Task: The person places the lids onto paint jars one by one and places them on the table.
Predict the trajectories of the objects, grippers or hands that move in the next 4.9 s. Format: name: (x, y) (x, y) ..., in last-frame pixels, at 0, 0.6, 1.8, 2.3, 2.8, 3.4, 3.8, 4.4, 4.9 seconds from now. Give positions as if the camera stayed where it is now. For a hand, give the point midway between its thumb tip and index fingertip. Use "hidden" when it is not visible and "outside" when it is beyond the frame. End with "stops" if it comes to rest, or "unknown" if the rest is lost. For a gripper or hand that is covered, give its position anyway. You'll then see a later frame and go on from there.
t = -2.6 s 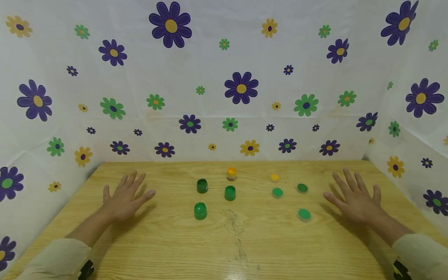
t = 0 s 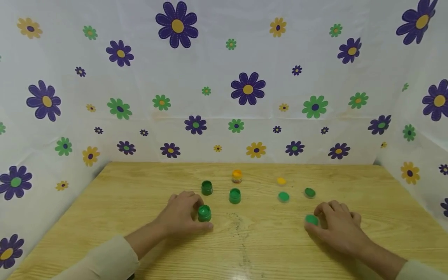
green paint jar: (204, 213) (204, 216) (212, 221) (217, 229) (231, 236) (243, 235) (244, 228) (240, 232) (239, 235)
green jar lid: (311, 220) (314, 215) (311, 217) (293, 224) (270, 239) (253, 226) (257, 220) (253, 226) (249, 229)
left hand: (202, 213) (200, 215) (206, 218) (211, 227) (222, 233) (237, 231) (236, 228) (232, 228) (232, 230)
right hand: (296, 215) (299, 212) (297, 213) (280, 221) (258, 235) (243, 221) (247, 217) (243, 221) (240, 224)

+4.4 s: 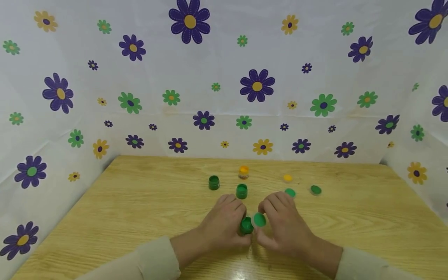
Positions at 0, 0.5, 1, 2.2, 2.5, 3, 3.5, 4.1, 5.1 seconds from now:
green paint jar: (246, 226) (246, 228) (245, 230) (248, 235) (247, 235) (249, 234) (250, 233) stops
green jar lid: (260, 220) (255, 223) (253, 226) (251, 232) (251, 232) (252, 231) (252, 229) (253, 229) (252, 225)
left hand: (238, 221) (239, 224) (240, 225) (240, 230) (239, 229) (240, 227) stops
right hand: (250, 215) (247, 218) (245, 222) (243, 229) (243, 227) stops

